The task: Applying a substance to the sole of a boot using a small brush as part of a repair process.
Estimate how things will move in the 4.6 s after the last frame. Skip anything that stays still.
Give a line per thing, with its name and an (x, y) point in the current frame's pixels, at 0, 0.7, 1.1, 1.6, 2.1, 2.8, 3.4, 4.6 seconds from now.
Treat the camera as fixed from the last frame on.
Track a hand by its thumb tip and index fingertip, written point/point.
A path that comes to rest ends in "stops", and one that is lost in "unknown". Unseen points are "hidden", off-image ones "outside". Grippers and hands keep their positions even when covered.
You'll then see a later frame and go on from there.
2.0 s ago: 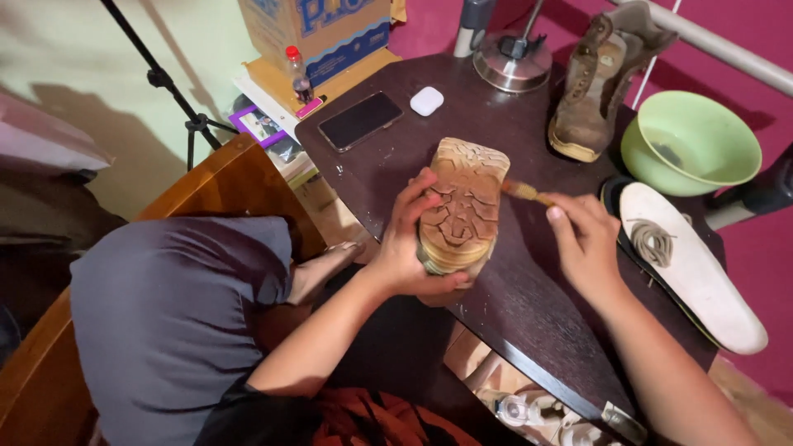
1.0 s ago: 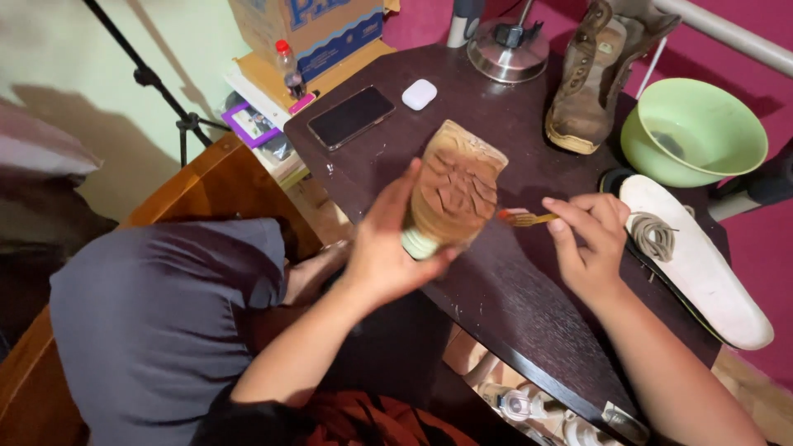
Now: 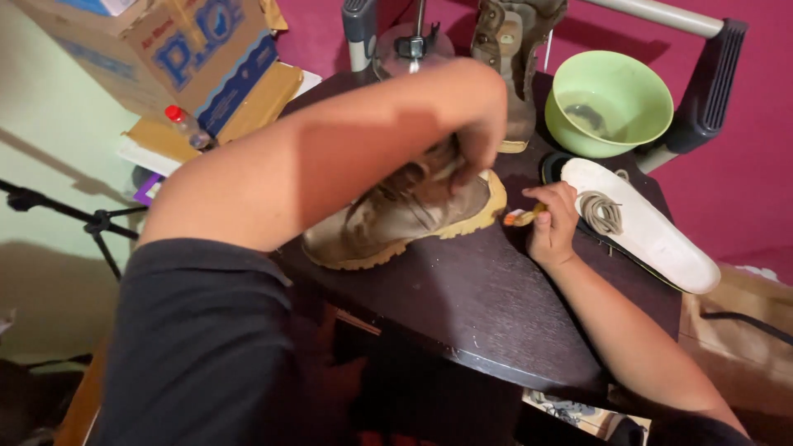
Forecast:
brown boot with tan sole: (403, 213) (383, 254) (403, 219) (392, 198) (360, 185) (339, 194) (346, 197) (357, 195)
yellow toothbrush: (523, 218) (500, 236) (545, 161) (602, 73) (616, 54) (460, 169) (461, 173) (466, 167)
left hand: (449, 185)/(443, 167) (487, 199)/(488, 146) (348, 286)/(340, 223) (346, 276)/(320, 228) (307, 255)/(298, 228) (326, 277)/(290, 234) (336, 298)/(315, 234) (345, 287)/(337, 234)
right hand: (545, 217)/(521, 190) (486, 239)/(492, 209) (546, 204)/(556, 177) (642, 93)/(623, 82) (649, 86)/(634, 67) (486, 196)/(478, 176) (487, 200)/(476, 186) (491, 195)/(483, 187)

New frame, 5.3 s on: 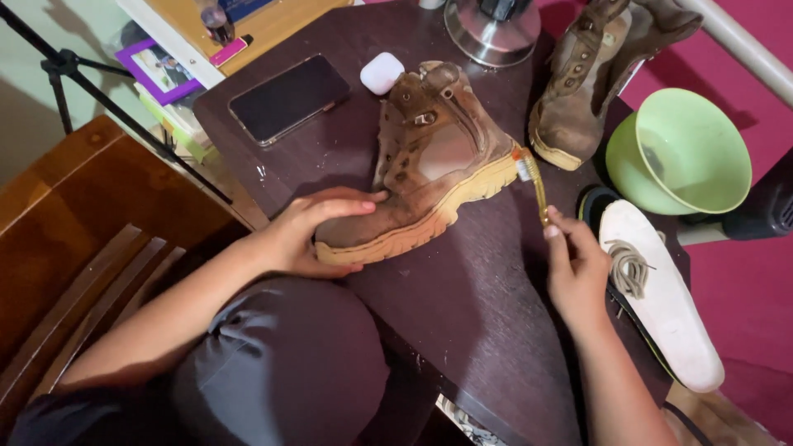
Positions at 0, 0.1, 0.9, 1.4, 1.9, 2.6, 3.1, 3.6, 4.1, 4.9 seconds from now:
yellow toothbrush: (538, 186) (513, 203) (539, 184) (534, 197) (524, 202) (526, 205) (523, 200) (538, 192) stops
right hand: (553, 228)/(548, 219) (529, 239)/(523, 232) (554, 227)/(549, 216) (548, 238)/(538, 231) (541, 239)/(532, 227) (541, 235)/(533, 217) (542, 239)/(536, 219) (550, 236)/(547, 218) (547, 239)/(547, 209) (543, 237)/(540, 210)

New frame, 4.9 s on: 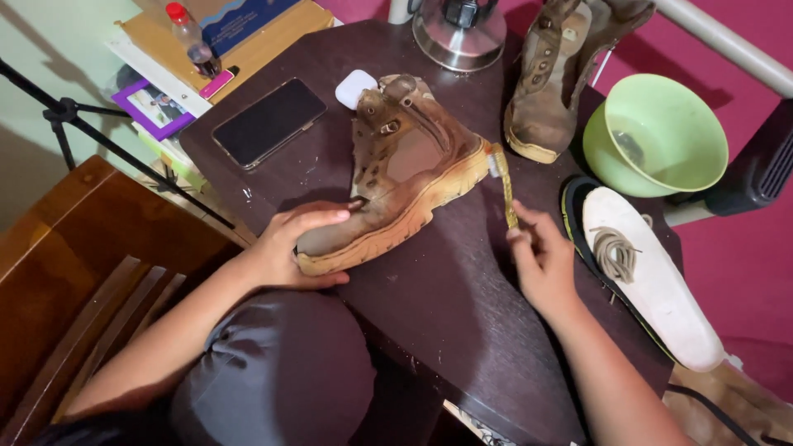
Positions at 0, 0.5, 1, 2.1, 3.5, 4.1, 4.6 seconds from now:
yellow toothbrush: (507, 187) (505, 188) (498, 198) (516, 183) (501, 205) (514, 197) (508, 198)
left hand: (350, 278)/(349, 213) (350, 280)/(351, 215) (350, 279)/(348, 214) (337, 265)/(333, 206) (332, 272)/(330, 213) stops
right hand: (520, 232)/(514, 206) (517, 235)/(513, 210) (513, 237)/(506, 213) (532, 228)/(524, 197) (527, 254)/(518, 230) (541, 242)/(532, 225) (540, 247)/(528, 227)

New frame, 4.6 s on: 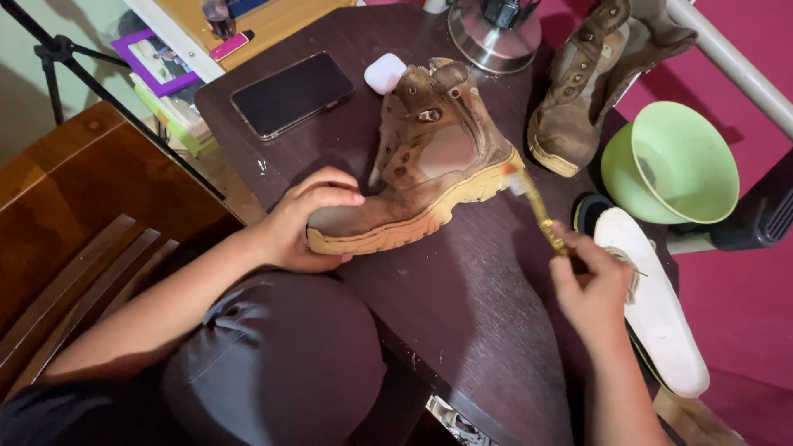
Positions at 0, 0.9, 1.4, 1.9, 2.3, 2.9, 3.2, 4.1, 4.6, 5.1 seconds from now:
yellow toothbrush: (537, 206) (545, 192) (543, 203) (508, 212) (526, 206) (535, 203) (540, 196) (520, 212) (538, 195) (522, 198)
left hand: (355, 257)/(364, 198) (355, 259)/(363, 197) (356, 255)/(362, 194) (358, 253)/(364, 192) (358, 254)/(362, 193) (359, 253)/(363, 193) (360, 254)/(363, 192) (361, 255)/(367, 190) (364, 255)/(367, 191) (364, 270)/(375, 193)
right hand: (563, 258)/(553, 237) (564, 244)/(556, 222) (567, 255)/(558, 235) (529, 245)/(525, 243) (544, 240)/(537, 232) (547, 237)/(542, 234) (549, 237)/(547, 229) (538, 246)/(531, 241) (550, 238)/(545, 227) (538, 238)/(531, 223)

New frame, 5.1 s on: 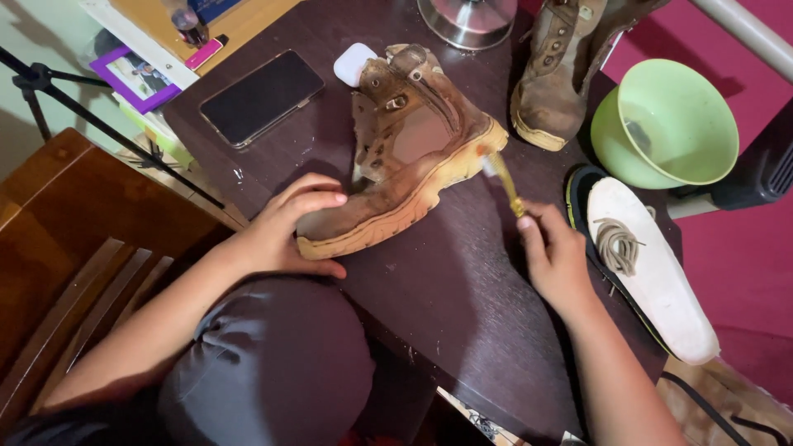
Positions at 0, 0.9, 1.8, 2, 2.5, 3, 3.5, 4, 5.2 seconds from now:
brown boot with tan sole: (406, 151) (403, 152) (430, 166) (430, 167) (433, 168) (437, 168) (435, 169) (430, 166) (428, 168)
yellow toothbrush: (504, 181) (492, 192) (495, 196) (486, 201) (505, 189) (523, 181) (514, 195) (502, 212) (514, 191)
left hand: (346, 274)/(346, 195) (345, 272)/(347, 196) (362, 284)/(378, 209) (359, 291)/(381, 208) stops
right hand: (525, 221)/(516, 206) (512, 228)/(504, 217) (515, 223)/(508, 212) (506, 237)/(500, 220) (522, 225)/(518, 216) (546, 218)/(536, 206) (538, 225)/(526, 215) (525, 235)/(526, 241) (534, 218)/(532, 221)

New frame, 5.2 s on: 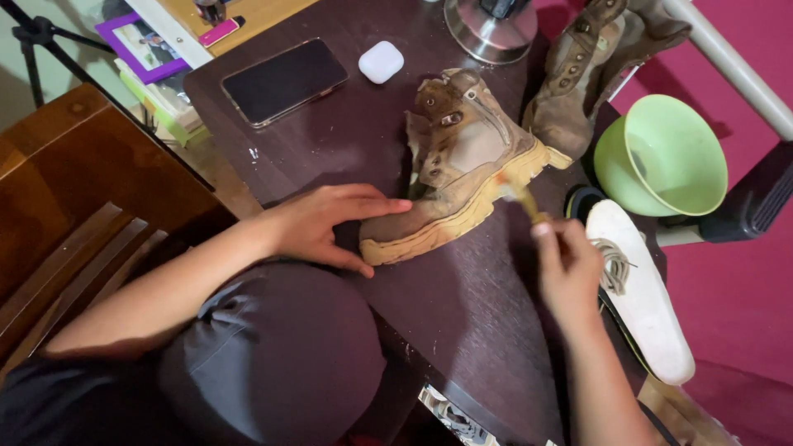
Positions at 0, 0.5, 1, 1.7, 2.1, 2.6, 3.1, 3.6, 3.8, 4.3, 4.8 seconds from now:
yellow toothbrush: (525, 202) (522, 212) (508, 210) (523, 222) (498, 180) (488, 204) (494, 201) (462, 235) (455, 223) (479, 229) (453, 240)
right hand: (542, 230)/(539, 233) (534, 227)/(532, 229) (520, 241)/(519, 241) (575, 222)/(576, 228) (532, 156)/(526, 180) (519, 170)/(514, 195) (526, 174)/(530, 195) (491, 197)/(497, 214) (480, 189)/(495, 208) (508, 194)/(539, 222) (460, 215)/(469, 217)

